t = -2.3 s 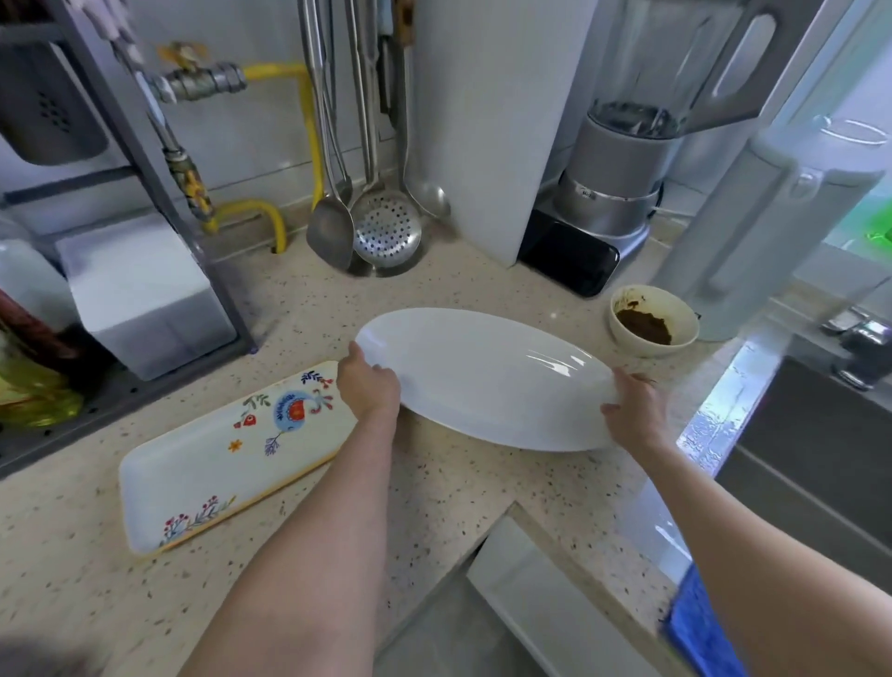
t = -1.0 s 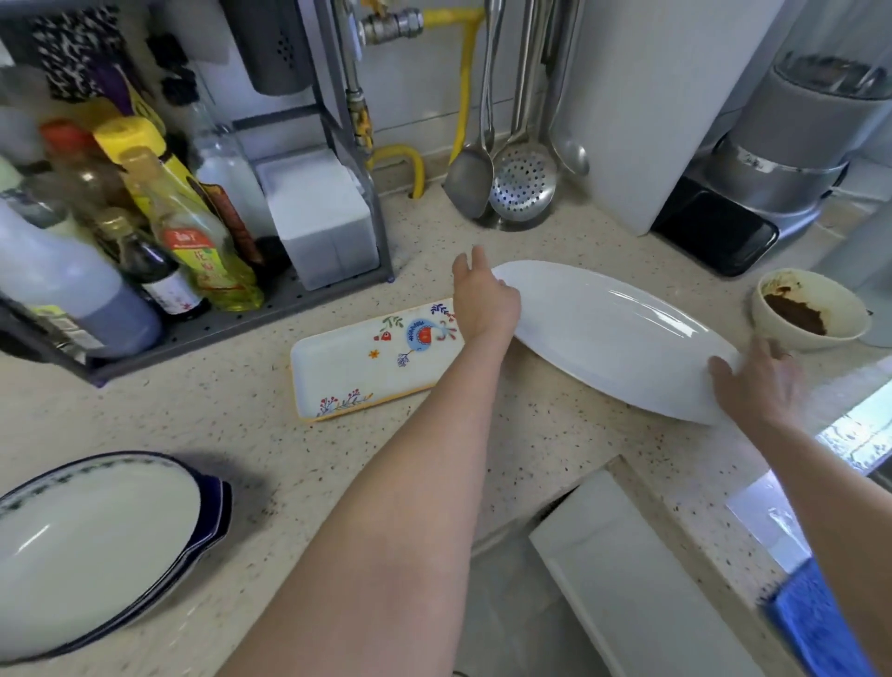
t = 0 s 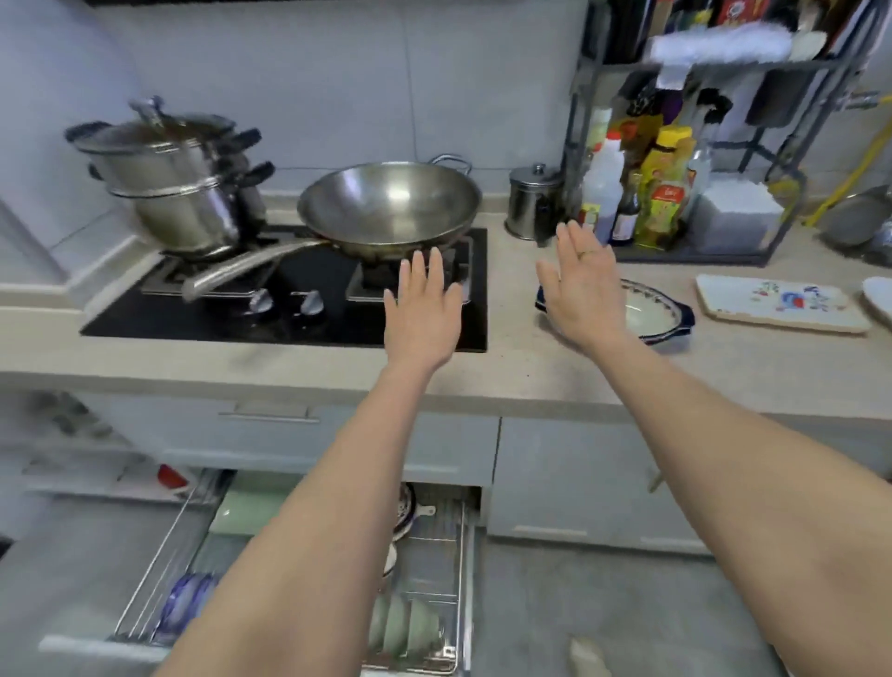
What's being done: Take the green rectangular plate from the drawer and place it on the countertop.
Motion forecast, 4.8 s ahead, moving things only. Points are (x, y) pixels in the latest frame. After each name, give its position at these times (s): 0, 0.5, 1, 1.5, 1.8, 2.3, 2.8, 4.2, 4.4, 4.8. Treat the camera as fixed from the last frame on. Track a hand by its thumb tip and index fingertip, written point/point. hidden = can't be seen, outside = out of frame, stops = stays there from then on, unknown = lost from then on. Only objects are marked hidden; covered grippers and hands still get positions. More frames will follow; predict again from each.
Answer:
green rectangular plate: (254, 505) (254, 505) (254, 505) (254, 505) (254, 505) (270, 505) (262, 506) (151, 521) (195, 534) (394, 496)
left hand: (447, 281)/(428, 247) (176, 402)/(160, 369) (142, 478)/(128, 460) (202, 533)/(191, 518) (231, 529)/(220, 515) (233, 526)/(214, 525) (221, 528)/(208, 519) (73, 573)/(56, 546) (109, 584)/(90, 550) (293, 515)/(284, 480)
right hand: (544, 258)/(563, 224) (289, 359)/(304, 325) (228, 472)/(241, 443) (295, 513)/(305, 492) (315, 516)/(325, 495) (332, 508)/(349, 497) (329, 511)/(341, 500) (293, 518)/(311, 496) (352, 524)/(367, 506) (558, 512)/(574, 502)

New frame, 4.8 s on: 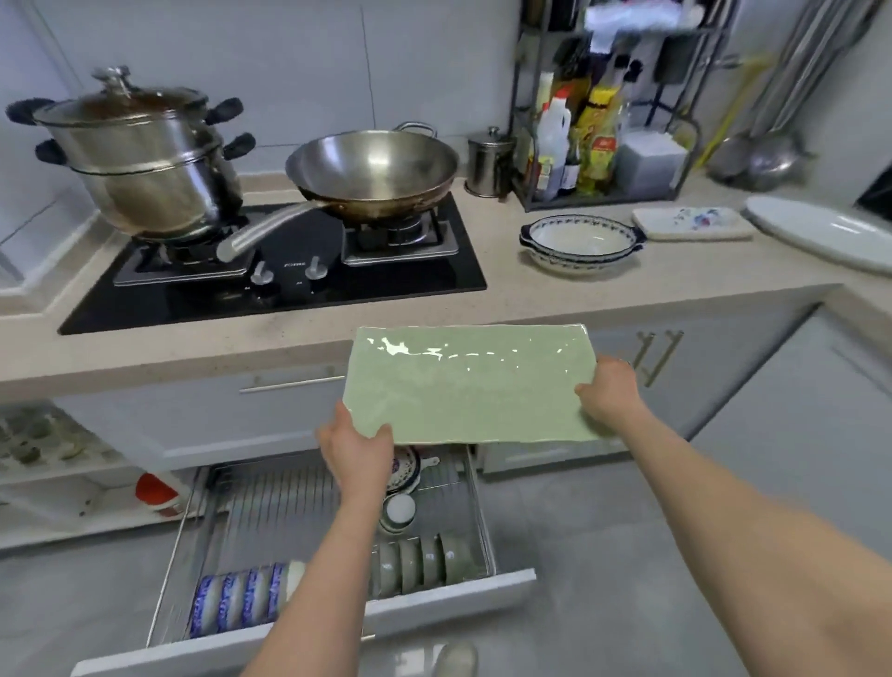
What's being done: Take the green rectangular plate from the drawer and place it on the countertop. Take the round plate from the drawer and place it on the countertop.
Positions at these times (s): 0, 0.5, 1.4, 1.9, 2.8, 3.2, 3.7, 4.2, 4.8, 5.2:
green rectangular plate: (474, 384) (624, 293) (699, 219) (672, 231) (663, 240) (668, 236) (652, 229) (652, 229) hidden hidden
left hand: (382, 427)/(361, 405) (553, 305)/(523, 289) (674, 220)/(650, 215) (664, 224)/(638, 218) (652, 226)/(620, 219) (656, 207)/(627, 201) (641, 166)/(611, 149) (496, 242)/(455, 228) (350, 436)/(305, 437) (356, 476)/(319, 478)
right hand: (587, 380)/(594, 374) (736, 292)/(750, 285) (786, 199)/(792, 193) (749, 210)/(754, 203) (743, 217)/(749, 214) (736, 197)/(748, 184) (670, 167)/(673, 147) (521, 216)/(517, 184) (410, 402)/(396, 373) (398, 440)/(384, 414)

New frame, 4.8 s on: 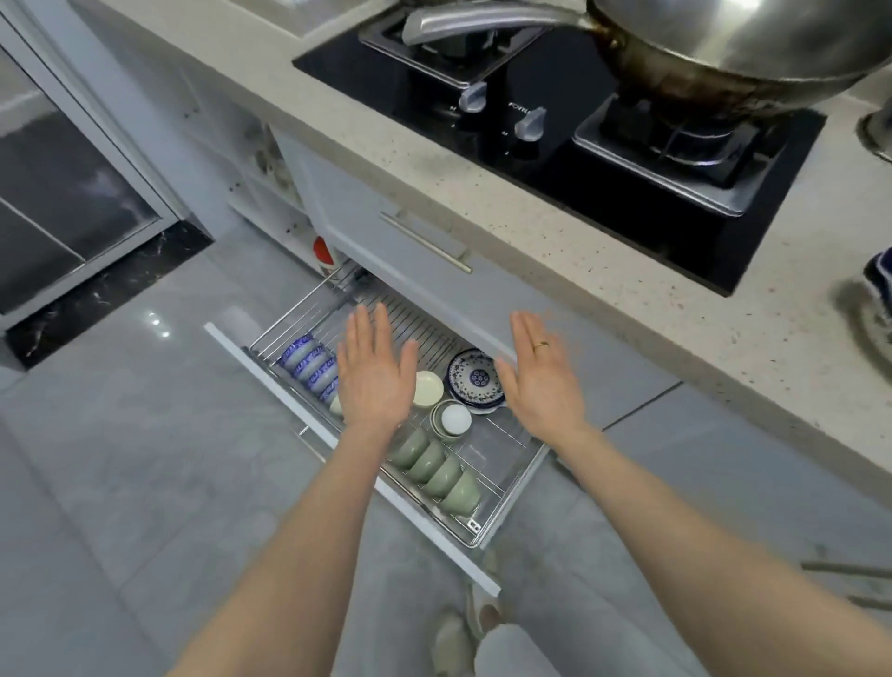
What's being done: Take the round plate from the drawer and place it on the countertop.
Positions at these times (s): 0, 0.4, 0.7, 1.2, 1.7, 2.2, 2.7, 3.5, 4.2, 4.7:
round blue floral plate: (478, 378) (478, 378) (478, 378) (478, 378) (478, 378) (478, 376) (481, 379) (478, 378) (441, 354) (478, 274)
left hand: (409, 336)/(375, 301) (409, 371)/(382, 343) (424, 369)/(400, 343) (429, 361)/(415, 333) (440, 367)/(431, 342) (457, 367)/(447, 347) (451, 374)/(451, 368) (446, 371)/(451, 368) (391, 350)/(397, 338) (417, 265)/(415, 246)
right hand: (498, 354)/(515, 311) (473, 374)/(485, 338) (473, 368)/(485, 336) (479, 371)/(500, 344) (471, 388)/(493, 367) (494, 390)/(508, 385) (500, 389)/(507, 393) (504, 399)/(503, 399) (487, 381)/(492, 370) (545, 307)/(552, 296)

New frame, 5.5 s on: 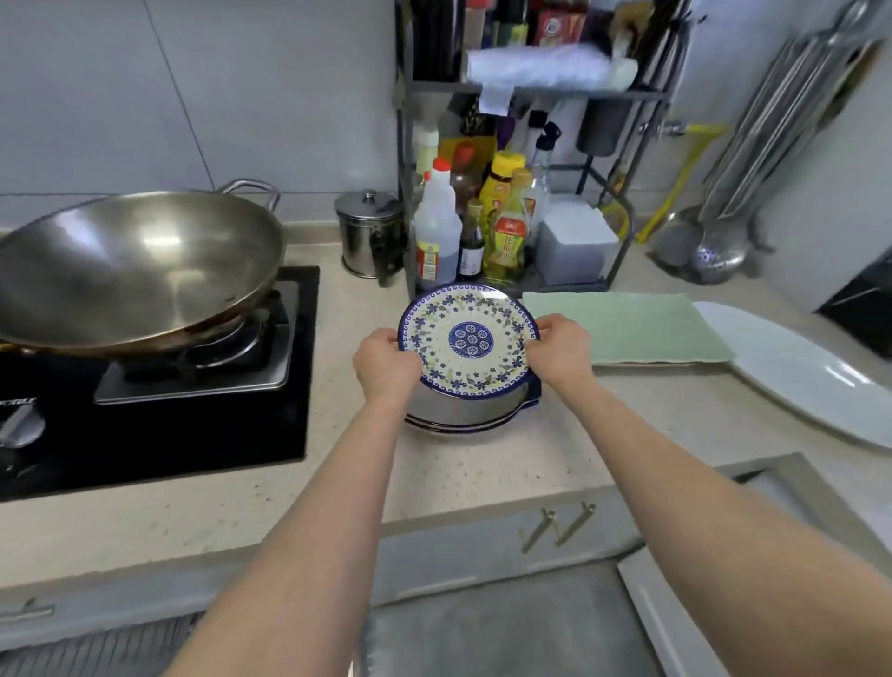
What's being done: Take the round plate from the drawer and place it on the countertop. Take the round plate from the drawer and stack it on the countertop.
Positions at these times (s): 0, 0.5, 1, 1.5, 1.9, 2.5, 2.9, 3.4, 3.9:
round blue floral plate: (470, 341) (581, 320) (583, 325) stops
left hand: (406, 359)/(411, 343) (536, 325)/(536, 323) (547, 326)/(541, 319) (554, 337)/(536, 317) (566, 307)/(536, 281) (306, 314)/(260, 295) outside outside (197, 666)/(181, 658)
right hand: (533, 339)/(531, 331) (630, 324)/(622, 320) (631, 329)/(622, 327) (631, 329)/(629, 329) (614, 301)/(629, 280) (363, 308)/(374, 269) (96, 539)/(117, 481) (156, 676)/(157, 639) (252, 631)/(257, 601)

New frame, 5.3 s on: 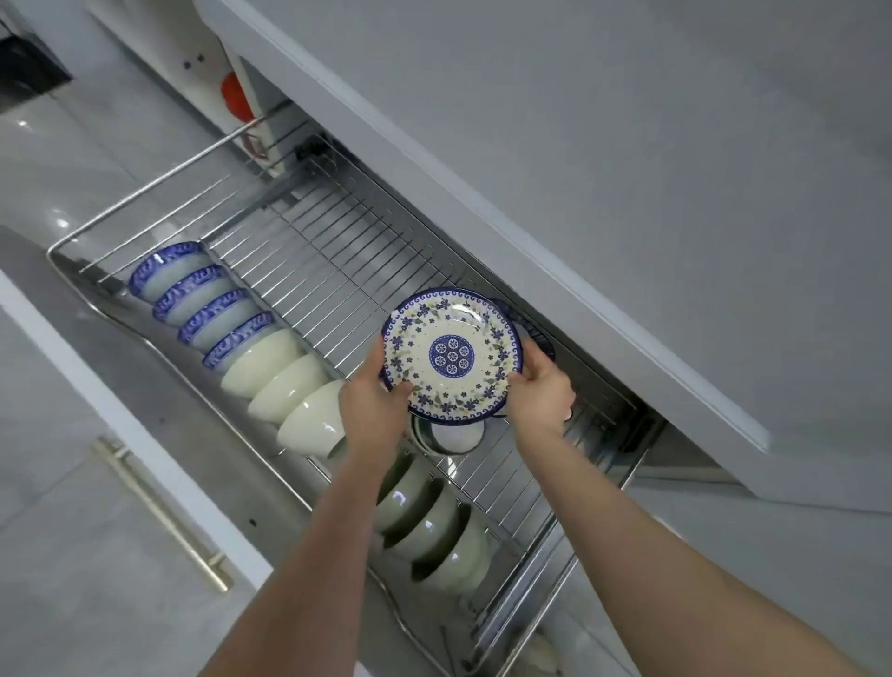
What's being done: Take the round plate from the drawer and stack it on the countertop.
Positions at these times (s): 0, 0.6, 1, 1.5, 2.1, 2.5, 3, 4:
round blue floral plate: (452, 356) (296, 215) hidden hidden hidden hidden hidden hidden
left hand: (405, 384)/(385, 327) outside unknown
right hand: (519, 379)/(519, 340) (544, 185)/(530, 59) unknown

